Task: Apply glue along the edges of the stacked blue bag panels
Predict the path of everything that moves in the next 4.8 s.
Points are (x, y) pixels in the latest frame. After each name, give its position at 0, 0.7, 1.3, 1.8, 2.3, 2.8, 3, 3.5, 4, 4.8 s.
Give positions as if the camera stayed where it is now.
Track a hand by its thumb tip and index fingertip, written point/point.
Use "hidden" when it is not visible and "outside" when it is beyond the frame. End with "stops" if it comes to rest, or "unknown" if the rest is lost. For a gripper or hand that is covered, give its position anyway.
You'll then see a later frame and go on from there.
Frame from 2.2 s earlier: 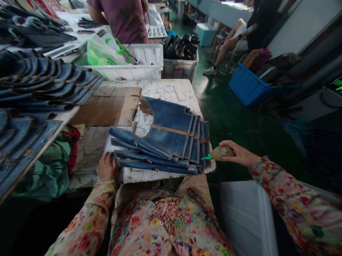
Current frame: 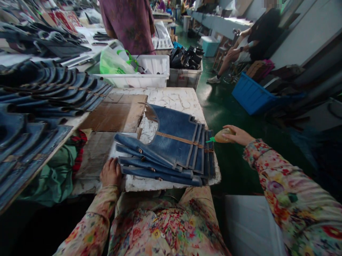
glue bottle with green nozzle: (222, 137) (219, 127) (220, 132) (220, 142) (220, 148) (221, 161) (221, 163) (220, 157) (219, 154) (218, 145)
right hand: (222, 134)/(222, 128) (218, 126)/(221, 121) (220, 132)/(221, 126) (221, 140)/(220, 134) (221, 148)/(220, 140) (222, 162)/(219, 153) (224, 166)/(221, 156) (221, 161)/(221, 151) (220, 158)/(219, 148) (219, 149)/(220, 140)

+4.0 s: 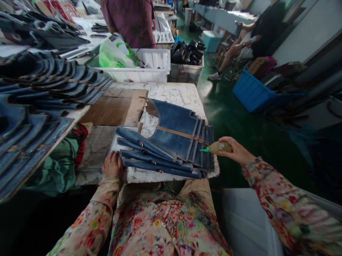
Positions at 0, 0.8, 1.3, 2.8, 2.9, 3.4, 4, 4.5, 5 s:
glue bottle with green nozzle: (219, 148) (218, 139) (217, 126) (213, 128) (216, 124) (215, 133) (214, 137) (213, 140) (212, 154)
right hand: (219, 152)/(219, 143) (219, 143)/(220, 135) (215, 129)/(218, 122) (212, 126)/(214, 122) (215, 123)/(218, 119) (214, 131)/(215, 127) (215, 135)/(216, 130) (216, 139)/(217, 133) (214, 154)/(212, 146)

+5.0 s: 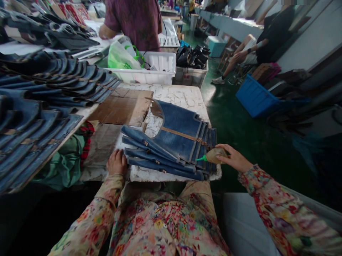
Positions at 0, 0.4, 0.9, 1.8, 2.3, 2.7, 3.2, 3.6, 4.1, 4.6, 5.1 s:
glue bottle with green nozzle: (215, 156) (212, 158) (214, 152) (215, 137) (216, 125) (217, 129) (215, 123) (213, 132) (213, 135) (212, 140) (210, 149)
right hand: (217, 156)/(215, 148) (214, 160)/(213, 151) (215, 155)/(214, 146) (215, 140)/(217, 132) (216, 127)/(219, 120) (217, 128)/(220, 123) (215, 123)/(219, 119) (213, 130)/(215, 126) (214, 133)/(215, 129) (213, 139)/(214, 133) (210, 148)/(210, 141)

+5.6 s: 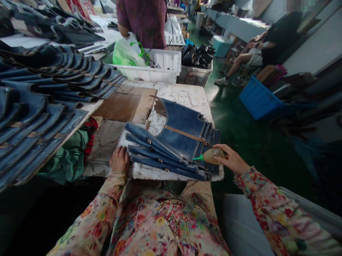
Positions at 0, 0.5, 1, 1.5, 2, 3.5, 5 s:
glue bottle with green nozzle: (212, 156) (210, 158) (211, 153) (214, 142) (215, 137) (221, 134) (96, 147)
left hand: (127, 153)/(125, 147) (127, 153)/(125, 147) (127, 153)/(125, 147) (127, 153)/(125, 148) (127, 153)/(125, 148) (125, 153)/(124, 147) (113, 164)/(110, 155)
right hand: (214, 158)/(213, 149) (212, 160)/(211, 152) (213, 154)/(212, 146) (215, 145)/(216, 137) (215, 139)/(217, 132) (226, 129)/(217, 131) (181, 173)/(176, 175)

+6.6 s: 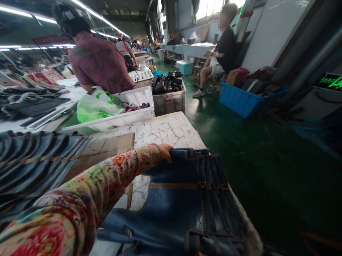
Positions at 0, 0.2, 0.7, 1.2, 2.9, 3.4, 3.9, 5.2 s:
stack of blue bag panels: (179, 196) (171, 168) (166, 129) (160, 129) stops
left hand: (170, 163)/(174, 157) (164, 140)/(166, 136) (159, 127)/(160, 121) (166, 152)/(167, 145) outside/(192, 252) outside outside outside
right hand: (195, 222)/(188, 226) (187, 195)/(185, 196) (173, 139)/(175, 141) (182, 166)/(183, 162) unknown

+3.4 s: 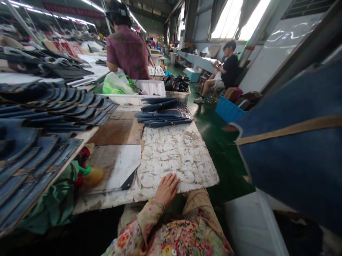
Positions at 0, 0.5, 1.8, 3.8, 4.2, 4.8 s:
blue panel with brown stripe: hidden (187, 150) (196, 158) (208, 141) stops
blue panel with brown stripe: hidden hidden hidden hidden (192, 170) (181, 174)
left hand: (177, 189)/(179, 180) (175, 193)/(176, 187) (171, 197)/(179, 186) (186, 189)/(187, 181) (160, 167)/(170, 167) (171, 183)/(167, 172)

